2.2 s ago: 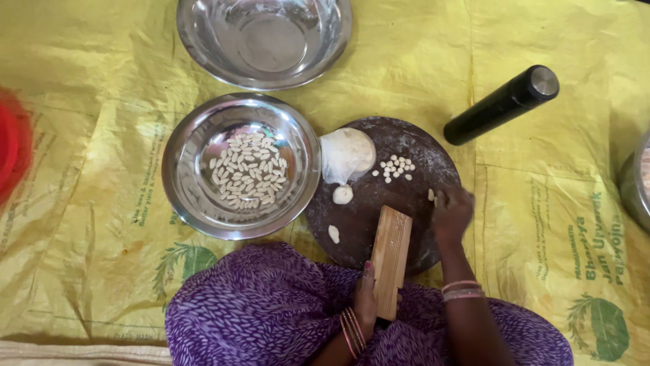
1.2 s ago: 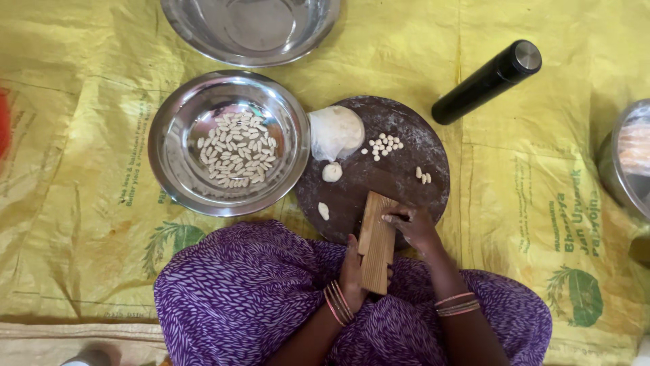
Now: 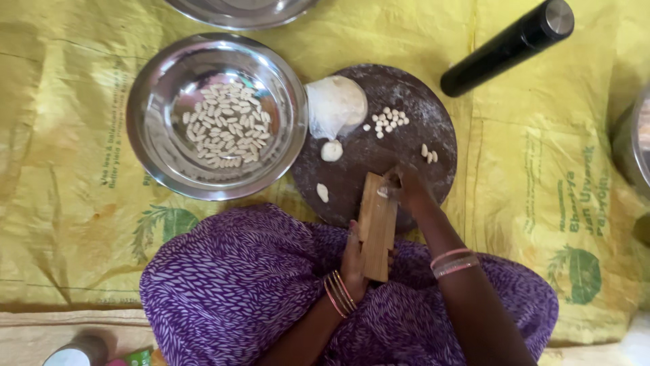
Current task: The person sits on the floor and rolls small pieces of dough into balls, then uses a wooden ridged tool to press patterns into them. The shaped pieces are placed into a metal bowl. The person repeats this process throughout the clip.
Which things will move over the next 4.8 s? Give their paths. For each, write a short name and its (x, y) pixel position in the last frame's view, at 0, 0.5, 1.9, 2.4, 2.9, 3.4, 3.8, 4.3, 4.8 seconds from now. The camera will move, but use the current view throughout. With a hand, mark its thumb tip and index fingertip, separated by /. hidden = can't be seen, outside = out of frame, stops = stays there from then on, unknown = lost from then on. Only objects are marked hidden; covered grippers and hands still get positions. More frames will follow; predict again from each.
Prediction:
small dough piece: (383, 192) (395, 188) (436, 170) stops
small dough piece: hidden hidden hidden (392, 181) (382, 202) (377, 200) (374, 193) (377, 182) (424, 155)
right hand: (381, 193)/(391, 180) (395, 176)/(402, 173) (366, 132)/(367, 124) (391, 181)/(392, 177) (379, 204)/(380, 196) (374, 204)/(380, 179) (372, 195)/(379, 182) (381, 171)/(382, 174) (425, 159)/(427, 158)

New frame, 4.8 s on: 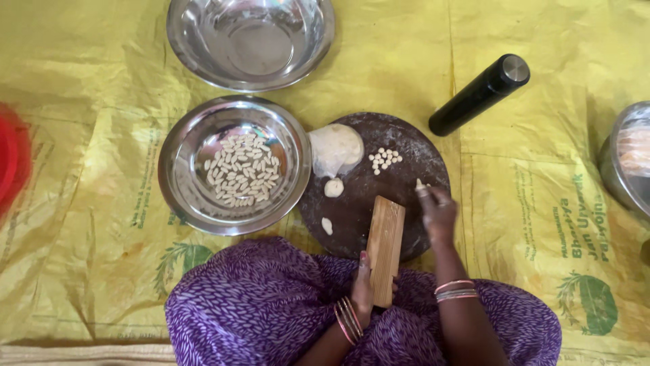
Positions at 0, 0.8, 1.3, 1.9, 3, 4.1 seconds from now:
small dough piece: hidden (381, 171) (392, 216) (387, 230) (389, 218) (430, 181)
right hand: (420, 190)/(422, 189) (378, 176)/(386, 173) (393, 218)/(397, 211) (384, 234)/(387, 219) (387, 217)/(391, 212) (430, 180)/(438, 177)

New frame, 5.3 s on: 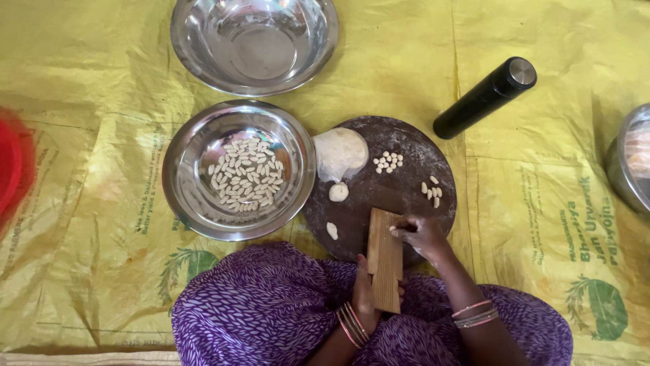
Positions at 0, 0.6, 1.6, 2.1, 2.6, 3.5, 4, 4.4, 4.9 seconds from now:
small dough piece: (393, 230) (386, 236) (387, 220) (385, 216) (425, 178) (422, 176) stops
small dough piece: hidden hidden hidden hidden hidden (395, 183) (386, 233) (384, 233) (382, 229)
right hand: (393, 233)/(395, 227) (384, 242)/(386, 212) (386, 214)/(390, 211) (378, 225)/(386, 215) (421, 175)/(426, 174) (394, 186)/(396, 182) (384, 234)/(385, 230) (381, 238)/(383, 210) (379, 231)/(384, 210)

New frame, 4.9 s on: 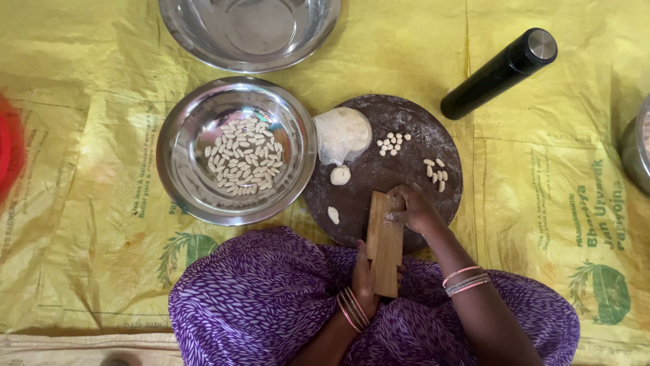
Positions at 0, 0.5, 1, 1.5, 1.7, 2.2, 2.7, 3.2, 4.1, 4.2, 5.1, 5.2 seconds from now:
small dough piece: (389, 218) (391, 205) (392, 201) (439, 160) (435, 157) (433, 154) stops
small dough piece: (407, 137) (407, 137) (407, 137) (407, 137) (407, 137) (421, 150) (398, 215) (394, 220) (393, 204) (393, 201) (403, 190) (421, 182)
left hand: (356, 241)/(395, 255) (359, 241)/(396, 255) (361, 239)/(397, 252) (367, 242)/(405, 258) (367, 244)/(386, 250) (367, 240)/(401, 252) (363, 233)/(400, 249) (360, 235)/(398, 249) (362, 235)/(398, 251) (360, 235)/(399, 251) (367, 237)/(398, 249) (371, 238)/(400, 250)
right hand: (385, 219)/(390, 198) (390, 203)/(394, 197) (391, 203)/(395, 197) (436, 159)/(442, 158) (434, 157)/(439, 154) (420, 151)/(419, 146) (397, 216)/(400, 212) (390, 222)/(393, 215) (397, 201)/(400, 192) (395, 198)/(399, 194) (403, 191)/(403, 184) (421, 185)/(420, 181)

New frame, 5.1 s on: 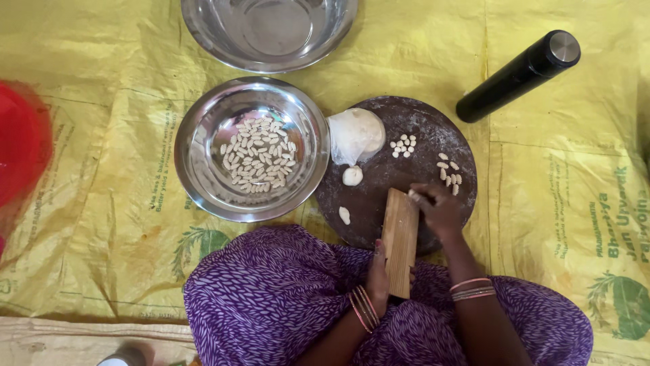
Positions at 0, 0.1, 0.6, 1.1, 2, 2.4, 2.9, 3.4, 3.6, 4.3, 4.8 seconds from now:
small dough piece: (413, 194) (431, 188) (467, 172) (457, 159) stops
small dough piece: hidden hidden hidden hidden (406, 185) (403, 222) (401, 223) (400, 214) (401, 208) (403, 202) (430, 157)
right hand: (414, 196)/(414, 189) (432, 190)/(431, 186) (471, 175)/(469, 170) (462, 154)/(466, 152) (406, 187)/(408, 184) (402, 222)/(404, 217) (397, 228)/(404, 194) (399, 215)/(406, 198) (399, 206)/(406, 196) (401, 209)/(406, 197) (426, 157)/(426, 151)

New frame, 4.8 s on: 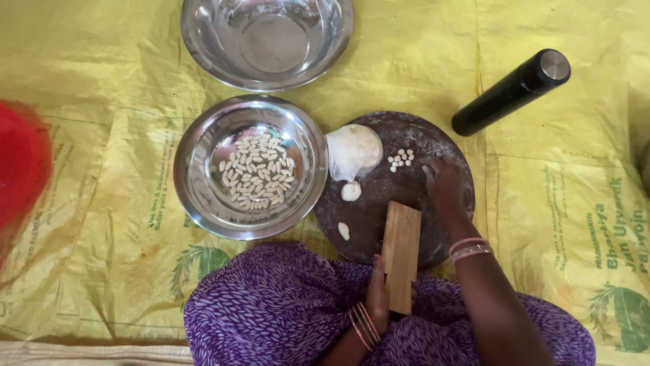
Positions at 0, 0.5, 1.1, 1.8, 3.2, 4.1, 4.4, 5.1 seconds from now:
small dough piece: hidden (426, 162) (434, 213) (401, 239) (408, 214) (429, 186) (436, 177) (436, 177)
small dough piece: hidden hidden hidden hidden hidden hidden (412, 192) (405, 228)
right hand: (422, 169)/(422, 163) (429, 165)/(430, 158) (435, 216)/(434, 212) (397, 242)/(405, 221) (409, 216)/(414, 206) (417, 153)/(415, 150) (411, 196)/(415, 192) (402, 231)/(407, 202)

